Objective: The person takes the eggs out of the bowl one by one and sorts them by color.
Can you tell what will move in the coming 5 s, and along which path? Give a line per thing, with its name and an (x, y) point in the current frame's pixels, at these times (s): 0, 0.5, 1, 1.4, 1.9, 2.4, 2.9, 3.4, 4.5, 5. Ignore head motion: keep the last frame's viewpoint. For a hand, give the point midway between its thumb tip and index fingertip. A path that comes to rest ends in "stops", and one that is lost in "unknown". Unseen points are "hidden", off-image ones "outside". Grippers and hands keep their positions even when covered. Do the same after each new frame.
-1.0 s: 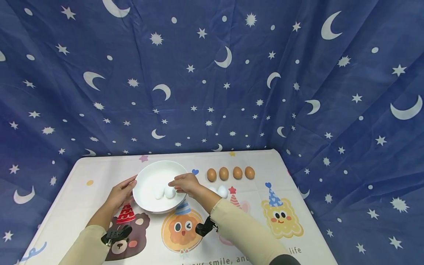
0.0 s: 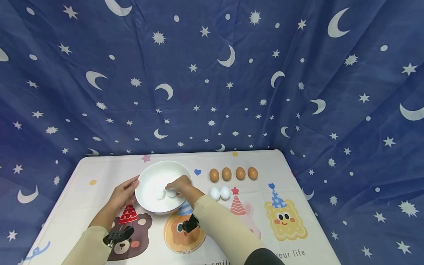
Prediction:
white egg: (172, 193) (170, 192) (167, 192) (165, 189) (165, 187) (174, 189) (191, 187) (213, 180) (238, 190) (238, 193)
right hand: (171, 187) (169, 188) (166, 188) (164, 186) (164, 187) (173, 186) (190, 185) (212, 178) (238, 187) (237, 191)

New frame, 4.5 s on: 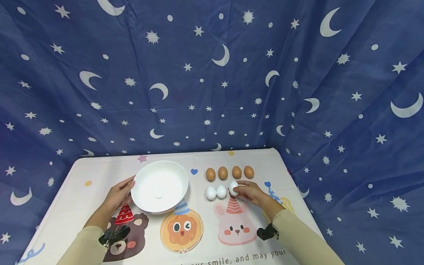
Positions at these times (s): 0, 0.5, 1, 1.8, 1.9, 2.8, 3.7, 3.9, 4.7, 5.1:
right hand: (234, 186) (233, 190) (232, 190) (234, 185) (235, 183) (178, 168) (160, 180) (157, 183) (156, 188) (157, 187)

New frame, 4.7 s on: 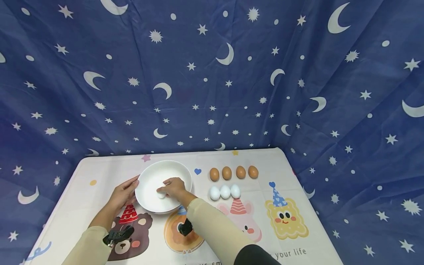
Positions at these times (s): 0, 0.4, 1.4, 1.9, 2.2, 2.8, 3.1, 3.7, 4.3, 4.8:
white egg: (162, 193) (162, 192) (159, 189) (158, 190) (162, 191) (173, 191) (180, 190) (208, 183) (227, 182) (240, 183)
right hand: (160, 188) (161, 187) (158, 185) (157, 187) (162, 188) (172, 188) (180, 187) (207, 180) (228, 178) (241, 180)

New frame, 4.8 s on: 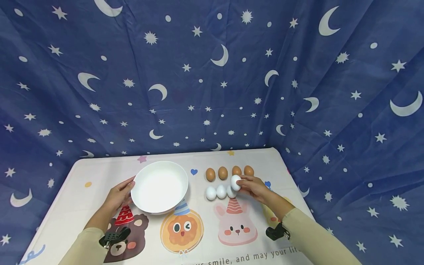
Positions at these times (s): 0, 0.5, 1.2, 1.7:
white egg: (236, 183) (242, 186) (242, 189) (241, 190)
right hand: (237, 179) (244, 183) (242, 186) (241, 188)

